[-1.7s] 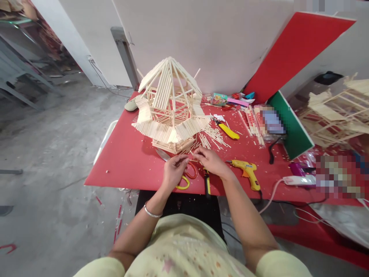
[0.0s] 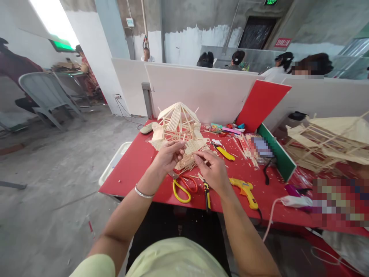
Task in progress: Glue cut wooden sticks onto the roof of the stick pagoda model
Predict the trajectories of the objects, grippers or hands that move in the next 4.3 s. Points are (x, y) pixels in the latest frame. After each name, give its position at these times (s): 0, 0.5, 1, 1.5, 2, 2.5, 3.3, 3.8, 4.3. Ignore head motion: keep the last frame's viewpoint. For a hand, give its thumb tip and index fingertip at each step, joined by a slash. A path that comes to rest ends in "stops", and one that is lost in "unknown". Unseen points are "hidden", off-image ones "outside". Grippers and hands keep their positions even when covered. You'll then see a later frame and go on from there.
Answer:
short wooden stick: (191, 153) (181, 130) (181, 129) (201, 153) hidden hidden hidden hidden hidden
short wooden stick: hidden hidden hidden hidden hidden hidden (195, 172) (194, 171) (189, 148)
left hand: (186, 142)/(183, 143) (180, 130)/(178, 132) (180, 129)/(179, 130) (178, 155)/(176, 156) (186, 173)/(184, 176) (185, 173)/(183, 176) (196, 175)/(196, 178) (190, 170)/(189, 170) (190, 154)/(189, 151)
right hand: (196, 156)/(192, 155) (185, 132)/(181, 131) (184, 130)/(181, 129) (201, 153)/(199, 152) (198, 167)/(197, 167) (195, 166)/(193, 167) (199, 168)/(196, 164) (197, 175)/(195, 176) (191, 149)/(190, 142)

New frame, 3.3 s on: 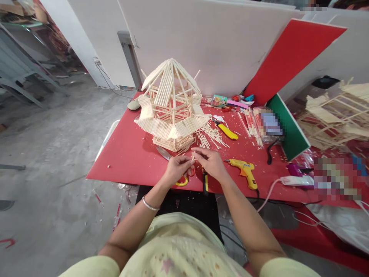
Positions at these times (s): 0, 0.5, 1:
short wooden stick: (193, 157) (191, 155) (185, 131)
left hand: (194, 161)/(194, 163) (187, 154)/(185, 154) (185, 141)/(184, 135)
right hand: (197, 153)/(193, 147) (194, 159)/(193, 160) (187, 134)/(186, 122)

